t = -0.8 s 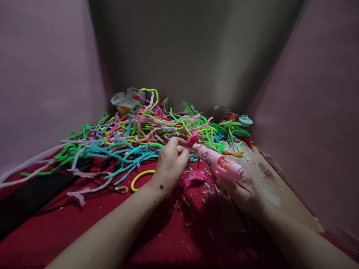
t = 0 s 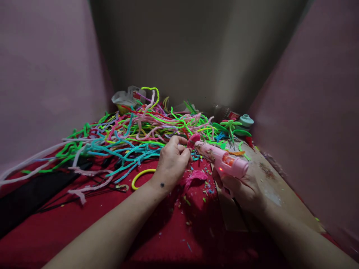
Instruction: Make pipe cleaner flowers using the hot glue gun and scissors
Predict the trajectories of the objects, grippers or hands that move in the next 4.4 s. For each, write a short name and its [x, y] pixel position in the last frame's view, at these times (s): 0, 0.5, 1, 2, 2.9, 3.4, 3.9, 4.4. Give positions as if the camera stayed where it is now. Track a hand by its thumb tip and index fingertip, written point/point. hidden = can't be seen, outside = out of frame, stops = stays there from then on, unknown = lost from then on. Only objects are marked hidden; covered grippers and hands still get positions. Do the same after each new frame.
pink hot glue gun: [225, 159] [221, 162] [225, 160] [282, 177] [279, 189] stops
pink pipe cleaner flower bud on stem: [194, 140] [193, 140] [193, 141] [193, 137] [191, 138] [175, 125] [169, 120] [169, 121]
pink pipe cleaner petal piece: [196, 176] [196, 176] [196, 176] [196, 176] [196, 176] [203, 161] [189, 141] [182, 151]
left hand: [188, 152]/[189, 145] [189, 151]/[188, 145] [189, 152]/[189, 146] [193, 145]/[191, 145] [190, 149]/[189, 145] [178, 137]/[177, 133] [173, 134]/[171, 129] [174, 131]/[171, 130]
right hand: [220, 174]/[222, 187] [218, 176]/[223, 192] [221, 174]/[215, 181] [278, 184]/[275, 177] [238, 181]/[231, 175] [202, 157]/[202, 159] [193, 141]/[196, 138] [184, 155]/[185, 152]

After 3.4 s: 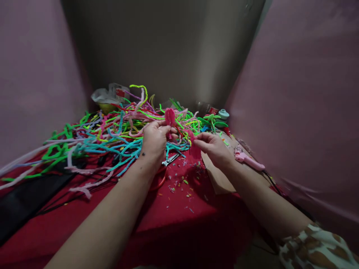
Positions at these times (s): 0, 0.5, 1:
pink pipe cleaner petal piece: [194, 146] [183, 130] [177, 139]
right hand: [193, 143]/[193, 145] [186, 130]/[188, 128] [180, 141]/[180, 139]

